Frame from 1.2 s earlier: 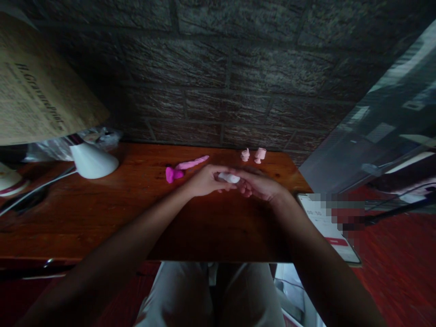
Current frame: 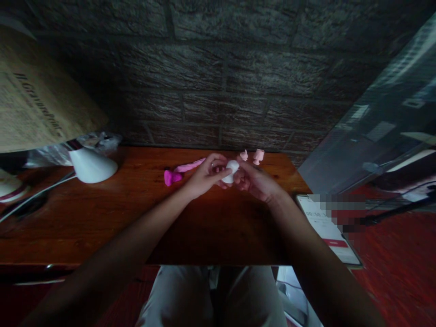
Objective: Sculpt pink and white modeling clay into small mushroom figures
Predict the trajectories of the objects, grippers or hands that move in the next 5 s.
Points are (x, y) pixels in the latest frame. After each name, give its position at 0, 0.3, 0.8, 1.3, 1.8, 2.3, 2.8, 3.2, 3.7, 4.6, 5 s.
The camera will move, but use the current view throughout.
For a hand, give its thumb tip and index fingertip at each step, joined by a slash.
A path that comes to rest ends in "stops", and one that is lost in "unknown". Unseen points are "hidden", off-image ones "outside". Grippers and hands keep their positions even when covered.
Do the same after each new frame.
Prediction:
white clay mushroom: (230, 172) (231, 168) (229, 168) (228, 169) (226, 176) (224, 168) (229, 163) (226, 165) (225, 169) (228, 165) (229, 163)
left hand: (233, 171)/(226, 162) (231, 171)/(229, 159) (230, 169)/(232, 158) (227, 163)/(233, 168) (229, 165)/(230, 175) (225, 159)/(229, 163) (223, 159)/(230, 166) (221, 161)/(232, 163) (219, 159)/(225, 161) (222, 160)/(227, 161) (224, 162)/(232, 163)
right hand: (235, 155)/(233, 169) (235, 156)/(231, 167) (233, 159)/(230, 167) (235, 156)/(236, 169) (232, 163)/(228, 169) (231, 165)/(230, 155) (226, 169)/(226, 160) (222, 172)/(224, 161) (219, 174)/(222, 163) (221, 171)/(224, 160) (223, 167)/(227, 159)

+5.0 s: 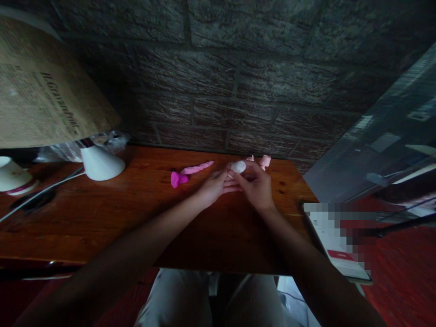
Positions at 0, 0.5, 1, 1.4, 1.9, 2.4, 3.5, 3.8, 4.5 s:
white clay mushroom: (237, 168) (236, 167) (236, 171) (237, 173) (233, 174) (229, 185) (228, 191) (229, 184) (231, 182)
left hand: (232, 166)/(239, 168) (229, 162)/(238, 165) (232, 169)/(239, 171) (239, 170)/(241, 161) (238, 169)/(239, 163) (237, 178)/(242, 175) (239, 187)/(241, 185) (240, 179)/(238, 178) (237, 182)/(238, 173)
right hand: (232, 172)/(236, 164) (232, 172)/(234, 163) (230, 176)/(231, 165) (229, 177)/(231, 166) (228, 180)/(229, 167) (228, 189)/(223, 178) (228, 196)/(227, 189) (227, 189)/(226, 180) (228, 189)/(223, 178)

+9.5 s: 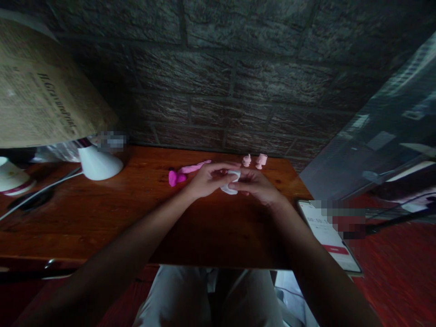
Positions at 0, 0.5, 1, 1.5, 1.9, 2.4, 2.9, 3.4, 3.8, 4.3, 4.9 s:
white clay mushroom: (232, 182) (230, 182) (232, 181) (232, 177) (231, 172) stops
left hand: (236, 178)/(240, 169) (235, 179)/(239, 173) (234, 176)/(238, 171) (233, 169)/(239, 163) (236, 179)/(237, 163) (235, 172)/(234, 160) (233, 172)/(232, 155) (234, 173)/(228, 163) (239, 177)/(234, 167) stops
right hand: (229, 186)/(225, 178) (228, 186)/(223, 177) (229, 184)/(226, 180) (227, 182)/(226, 176) (226, 180)/(229, 172) (228, 176)/(230, 168) (226, 175)/(231, 169) (236, 172)/(234, 165) (237, 165)/(231, 165) (239, 165)/(233, 163) (237, 168)/(233, 161)

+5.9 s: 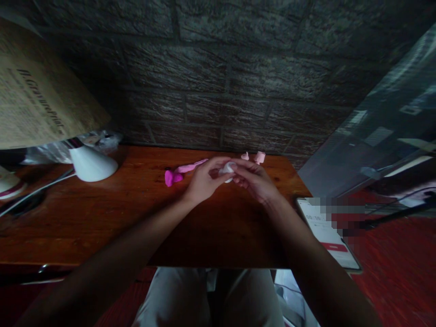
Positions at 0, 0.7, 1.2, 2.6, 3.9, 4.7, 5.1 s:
white clay mushroom: (227, 171) (230, 170) (229, 170) (230, 166) (226, 185) stops
left hand: (233, 175)/(232, 161) (233, 174)/(231, 160) (233, 177)/(229, 154) (233, 174)/(234, 169) (222, 182)/(225, 178) (231, 190)/(230, 185) (229, 181)/(230, 178)
right hand: (234, 167)/(230, 162) (230, 172)/(228, 160) (233, 165)/(228, 162) (233, 168)/(230, 162) (226, 194)/(223, 184) (236, 179)/(234, 172) (234, 184)/(230, 181)

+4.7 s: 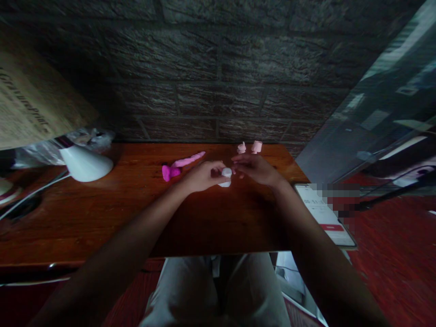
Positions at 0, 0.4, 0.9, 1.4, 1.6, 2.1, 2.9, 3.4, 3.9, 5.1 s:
left hand: (229, 181)/(227, 176) (226, 172)/(227, 169) (226, 180)/(232, 167) (225, 182)/(226, 174) (225, 183)/(225, 175) (219, 181)/(220, 175) (220, 179)/(222, 183) (231, 192)/(220, 173) (234, 198)/(220, 174) (232, 192)/(216, 174)
right hand: (233, 170)/(231, 164) (231, 175)/(227, 173) (232, 178)/(228, 177) (231, 182)/(226, 176) (232, 185)/(225, 176) (222, 185)/(222, 178) (223, 187)/(221, 179) (227, 189)/(225, 185) (230, 190)/(227, 175) (230, 191)/(222, 179)

